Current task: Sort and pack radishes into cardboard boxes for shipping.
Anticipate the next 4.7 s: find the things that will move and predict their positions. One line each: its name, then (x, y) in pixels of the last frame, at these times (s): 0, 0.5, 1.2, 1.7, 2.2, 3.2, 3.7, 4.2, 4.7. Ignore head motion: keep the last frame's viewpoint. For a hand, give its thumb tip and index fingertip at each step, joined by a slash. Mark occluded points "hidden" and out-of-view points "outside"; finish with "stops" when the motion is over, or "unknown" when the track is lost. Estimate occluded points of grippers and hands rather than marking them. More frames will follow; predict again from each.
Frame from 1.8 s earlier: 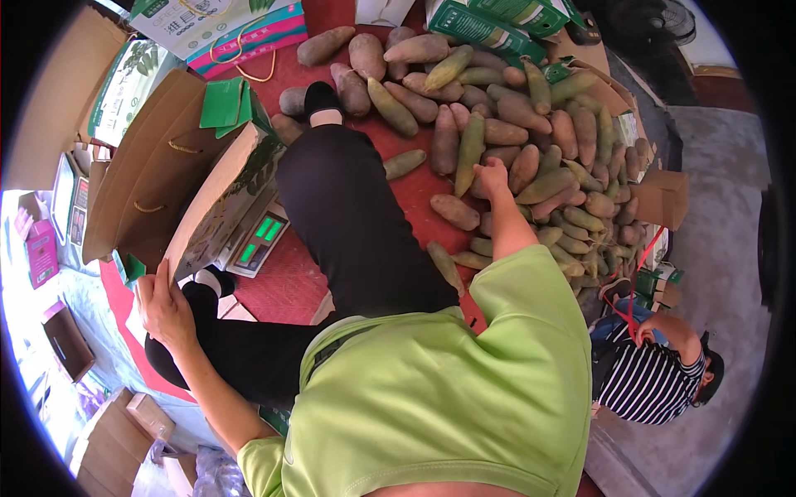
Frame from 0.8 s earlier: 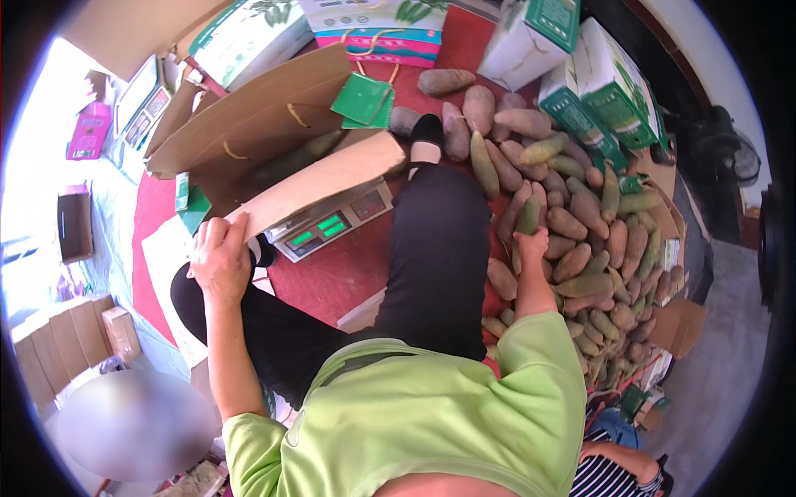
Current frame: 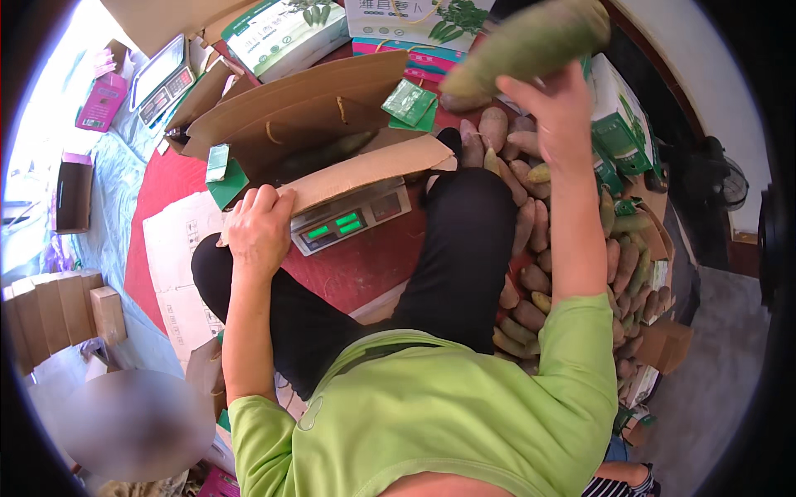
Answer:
long green radish: (529, 47) (321, 117) hidden hidden hidden hidden hidden hidden hidden
thick green radish: (583, 296) (583, 296) (583, 296) (583, 296) (576, 295) (566, 219) (425, 101) hidden hidden
left hand: (285, 209)/(290, 196) (275, 210)/(287, 189) (273, 204)/(282, 187) (270, 204)/(279, 185) (266, 210)/(279, 188) (286, 206)/(294, 191) (286, 206)/(291, 195) (282, 205)/(290, 192) (280, 200)/(290, 182)
right hand: (501, 80)/(525, 39) (339, 133)/(341, 97) (507, 257)/(512, 254) (570, 294)/(586, 292) (584, 291)/(603, 285) (575, 219)/(596, 205) (448, 97)/(477, 53) (485, 111)/(483, 98) (517, 275)/(520, 272)

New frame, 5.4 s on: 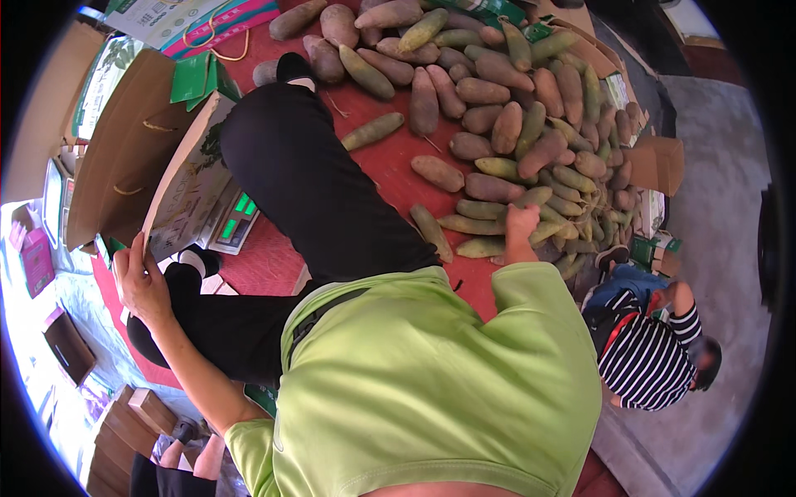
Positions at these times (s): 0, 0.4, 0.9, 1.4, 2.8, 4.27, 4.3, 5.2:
green radish: (530, 200) (526, 203) (488, 178) (332, 32) (167, 152) hidden hidden hidden
left hand: (144, 251)/(140, 234) (148, 256)/(141, 234) (152, 252)/(146, 234) (150, 250)/(145, 236) (142, 247)/(132, 235) (154, 238)/(137, 237) (155, 235)/(138, 234) (160, 226)/(147, 232)
right hand: (510, 205)/(523, 202) (504, 207)/(515, 209) (476, 178)/(476, 180) (363, 91)/(359, 43) (466, 192)/(470, 186) (491, 178)/(487, 161) (501, 162)/(497, 146) outside

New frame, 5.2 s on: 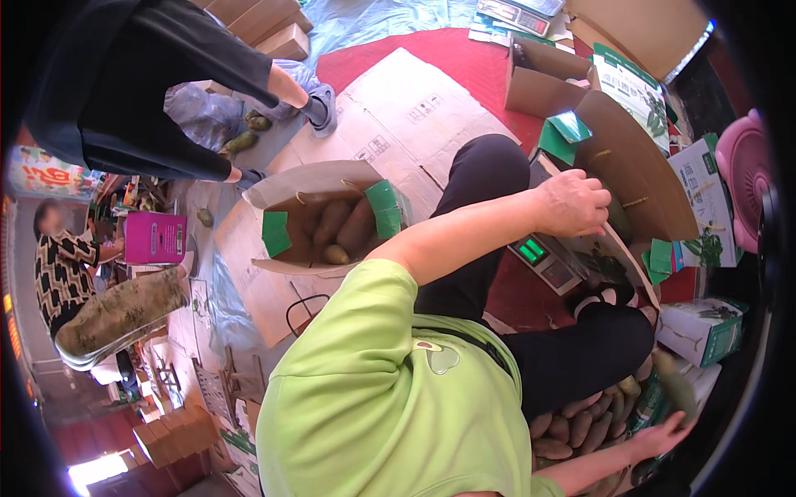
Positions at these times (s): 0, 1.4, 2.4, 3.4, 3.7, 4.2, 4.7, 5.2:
green radish: (674, 386) hidden (604, 205) stops
reddish-brown radish: hidden hidden hidden hidden (669, 332) (668, 239) hidden hidden
left hand: (597, 236)/(594, 218) (590, 219)/(586, 213) (577, 220)/(579, 215) (583, 225)/(591, 215) (578, 221)/(586, 211) (584, 220)/(589, 210) (582, 217)/(587, 204) (582, 214)/(592, 201)
right hand: (686, 416)/(696, 412) (586, 346)/(589, 345) (559, 339)/(564, 336) (583, 379)/(596, 385) (666, 348)/(683, 348) (676, 250)/(694, 228) (673, 313)/(678, 306) (533, 385)/(537, 382)

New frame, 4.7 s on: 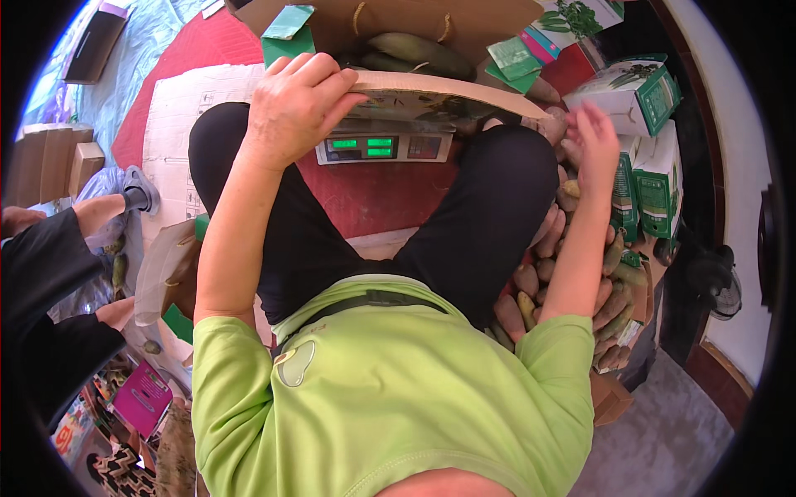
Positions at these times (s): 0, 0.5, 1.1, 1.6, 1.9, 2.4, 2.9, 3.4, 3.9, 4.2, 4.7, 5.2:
pale green radish with root tail: hidden hidden (500, 213) hidden hidden hidden hidden (620, 79) (400, 51) stops
open green and white radish box: (172, 276) (172, 276) (172, 276) (172, 276) (172, 276) (172, 276) (172, 276) (172, 276) (172, 276) (172, 276) (172, 276) (193, 288)
left hand: (359, 97)/(351, 80) (357, 93)/(355, 72) (344, 88)/(348, 67) (352, 91)/(355, 65) (357, 95)/(356, 68) (359, 97)/(356, 71) (351, 96)/(348, 70) (356, 91)/(350, 66) (356, 89)/(347, 69) (358, 90)/(342, 71) (181, 199)/(180, 197) (255, 234)/(249, 221)
right hand: (580, 112)/(583, 100) (493, 254)/(495, 249) (470, 254)/(472, 251) (485, 208)/(493, 201) (481, 190)/(488, 187) (507, 201)/(516, 197) (538, 200)/(551, 197) (658, 97)/(676, 90) (472, 22)/outside (545, 25)/(543, 17) (541, 32)/(538, 25) (538, 35)/(537, 29)

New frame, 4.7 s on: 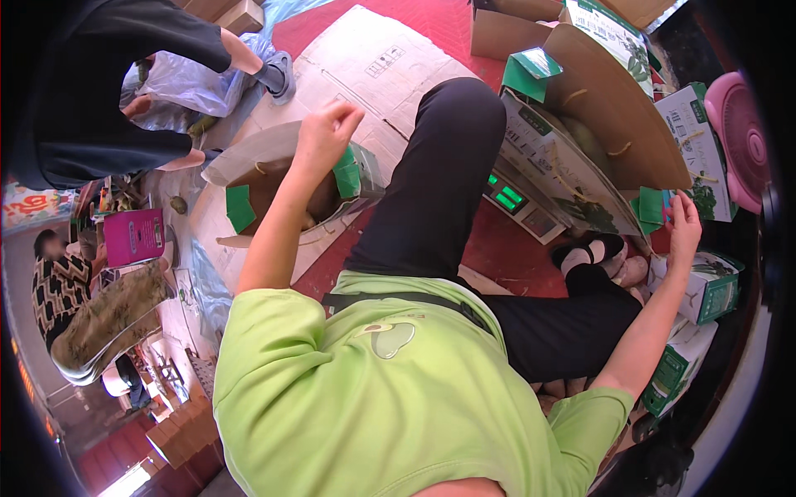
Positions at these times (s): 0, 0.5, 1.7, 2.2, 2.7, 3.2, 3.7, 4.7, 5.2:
open cardboard box with green flaps: (585, 147) (585, 147) (585, 147) (585, 147) (585, 147) (595, 146) (594, 140) (357, 73) (298, 186)
open green and white radish box: (292, 189) (280, 188) (268, 242) (267, 268) (251, 243) stops
left hand: (358, 112)/(356, 110) (368, 189)/(369, 175) (327, 281)/(330, 272) (320, 313)/(318, 307) (445, 51)/(446, 52) (523, 71)/(514, 82) (520, 65)/(514, 76) (255, 78)/(278, 81) (261, 148)/(262, 155)
right hand: (676, 197)/(676, 190) (673, 198)/(673, 192) (662, 189)/(663, 182) (660, 202)/(659, 194) (655, 219)/(645, 215) (655, 225)/(650, 215) (661, 217)/(657, 205) (508, 49)/(501, 32) (373, 208)/(373, 195)

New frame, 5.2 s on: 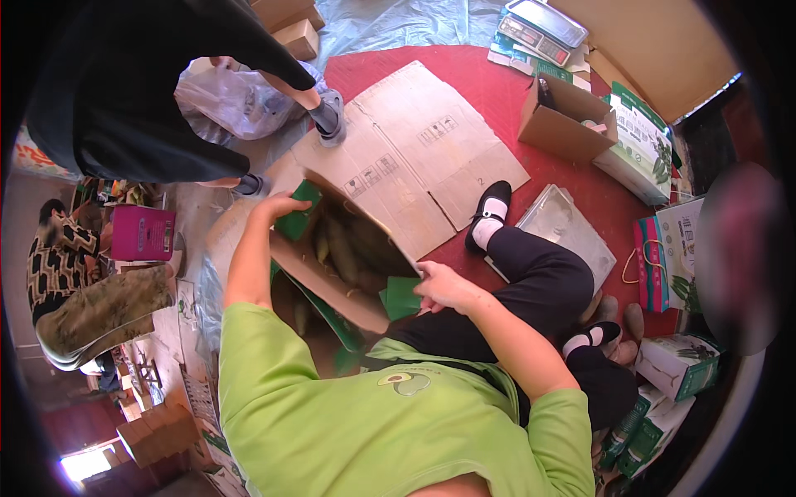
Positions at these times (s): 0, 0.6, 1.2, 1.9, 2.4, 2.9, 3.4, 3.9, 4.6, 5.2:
left hand: (308, 199)/(305, 204) (383, 177)/(379, 156) (456, 289)/(458, 280) (437, 223)/(441, 220) (587, 238)/(593, 233) (579, 227)/(582, 221) (568, 211)/(569, 207) (570, 215)/(570, 210) (552, 197)/(552, 193) (546, 199)/(545, 193)
right hand: (420, 291)/(418, 275) (612, 260)/(607, 242) (613, 312)/(619, 300) (614, 318)/(622, 304) (656, 348)/(662, 339) (650, 399)/(656, 398) (617, 455)/(616, 461) (666, 416)/(669, 417) (621, 457)/(618, 469) (643, 461)/(632, 478)

